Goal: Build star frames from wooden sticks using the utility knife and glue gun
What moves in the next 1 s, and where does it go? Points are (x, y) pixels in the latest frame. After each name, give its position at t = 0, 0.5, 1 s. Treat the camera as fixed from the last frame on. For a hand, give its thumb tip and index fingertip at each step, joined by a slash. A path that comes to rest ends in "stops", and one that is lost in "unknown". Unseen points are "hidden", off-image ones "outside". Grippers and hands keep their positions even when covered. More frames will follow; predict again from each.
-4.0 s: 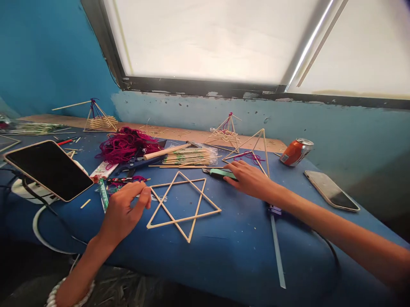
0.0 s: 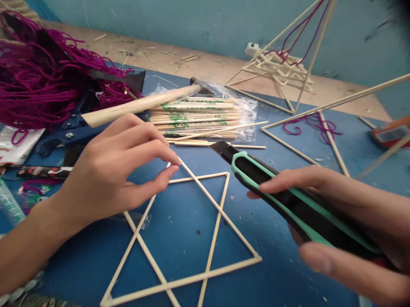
six-pointed wooden stick star: (179, 232) (183, 246) (183, 246)

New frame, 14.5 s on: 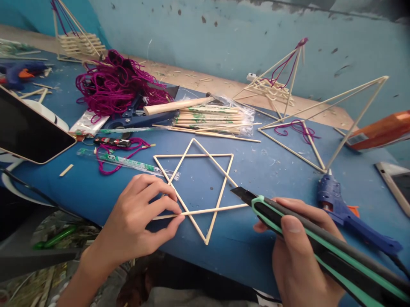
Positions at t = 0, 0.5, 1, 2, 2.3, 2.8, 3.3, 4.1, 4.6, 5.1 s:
green and black utility knife: hidden hidden (322, 255) (359, 273) (288, 196) (298, 208) stops
six-pointed wooden stick star: (197, 183) (197, 183) (199, 184) (203, 196) (203, 196) (203, 196) (200, 186) (244, 154) (216, 195) (198, 181)
left hand: (177, 210)/(177, 215) (175, 211)/(176, 214) (158, 213)/(170, 219) unknown

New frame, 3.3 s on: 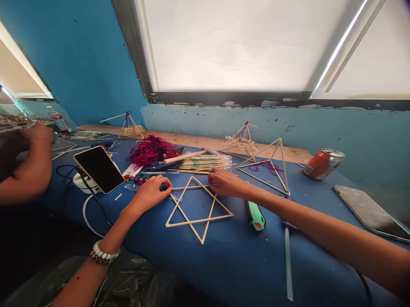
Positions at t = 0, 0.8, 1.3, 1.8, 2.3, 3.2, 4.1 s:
six-pointed wooden stick star: (196, 205) (207, 176) (194, 192) (188, 189) (195, 195) (218, 186) (220, 173)
left hand: (172, 187)/(171, 190) (201, 171)/(196, 167) (183, 181)/(180, 175) (166, 188)/(169, 177) (160, 184)/(160, 177) (187, 174)/(192, 170) (201, 167)/(201, 162)
right hand: (213, 184)/(211, 185) (227, 157)/(231, 150) unknown

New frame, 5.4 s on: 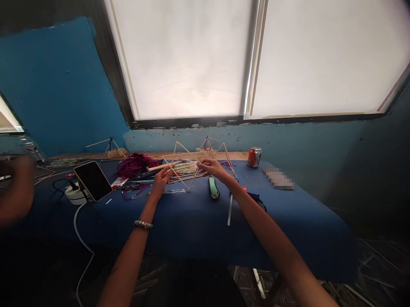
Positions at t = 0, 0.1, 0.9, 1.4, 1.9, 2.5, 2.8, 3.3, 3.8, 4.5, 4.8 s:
six-pointed wooden stick star: (184, 166) (184, 166) (184, 169) (184, 168) (186, 166) (187, 169) (188, 167) (183, 157) (188, 157) stops
left hand: (174, 169)/(175, 165) (175, 169)/(176, 165) (173, 168)/(173, 165) (173, 168)/(173, 167) (170, 167)/(174, 175) (172, 170)/(175, 173) (165, 166)/(173, 169) (170, 167)/(172, 170) (169, 166)/(175, 168) (177, 161)/(181, 158) (178, 162)/(181, 159)
right hand: (196, 164)/(198, 168) (196, 164)/(198, 168) (195, 168)/(197, 167) (196, 168)/(197, 165) (196, 164)/(196, 164) (200, 157)/(198, 160) (201, 156)/(199, 159) (196, 157)/(196, 159) (202, 154)/(201, 157) (200, 154)/(198, 156) (203, 152)/(201, 152)

